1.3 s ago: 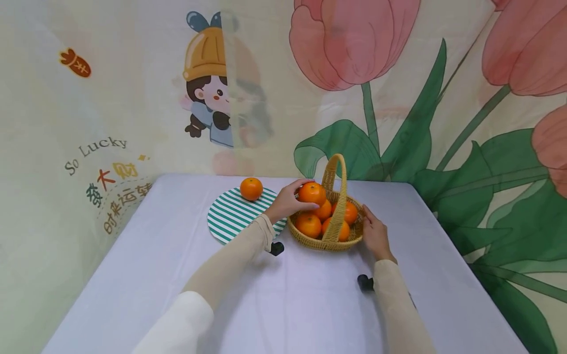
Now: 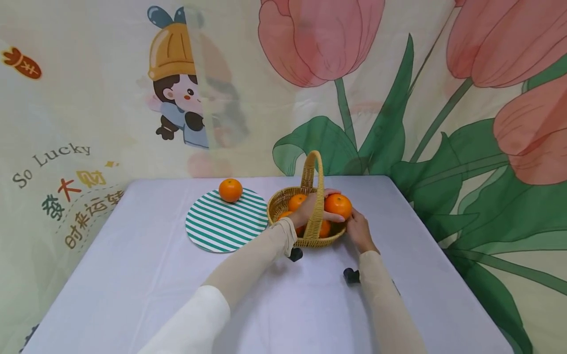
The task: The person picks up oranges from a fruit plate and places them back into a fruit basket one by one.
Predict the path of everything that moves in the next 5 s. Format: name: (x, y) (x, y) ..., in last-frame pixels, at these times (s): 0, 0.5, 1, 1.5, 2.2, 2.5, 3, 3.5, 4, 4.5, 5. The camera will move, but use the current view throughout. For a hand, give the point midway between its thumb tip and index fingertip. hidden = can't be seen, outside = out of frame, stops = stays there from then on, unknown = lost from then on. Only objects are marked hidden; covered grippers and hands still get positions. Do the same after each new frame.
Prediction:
orange: (338, 206) (311, 198) (309, 199) (307, 201) (306, 201) stops
left hand: (336, 203) (316, 197) (313, 198) (312, 200) (310, 199) (305, 197) (266, 181) (228, 177) (227, 184) stops

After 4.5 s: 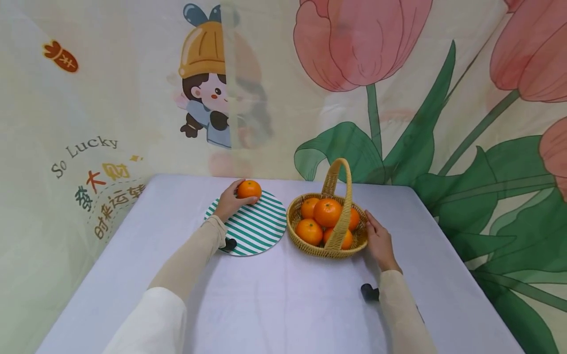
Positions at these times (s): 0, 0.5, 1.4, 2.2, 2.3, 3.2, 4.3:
orange: (249, 192) (249, 191) (263, 189) (287, 194) (290, 196) (301, 204) (302, 207)
left hand: (248, 188) (247, 187) (262, 185) (287, 190) (289, 192) (300, 201) (301, 204)

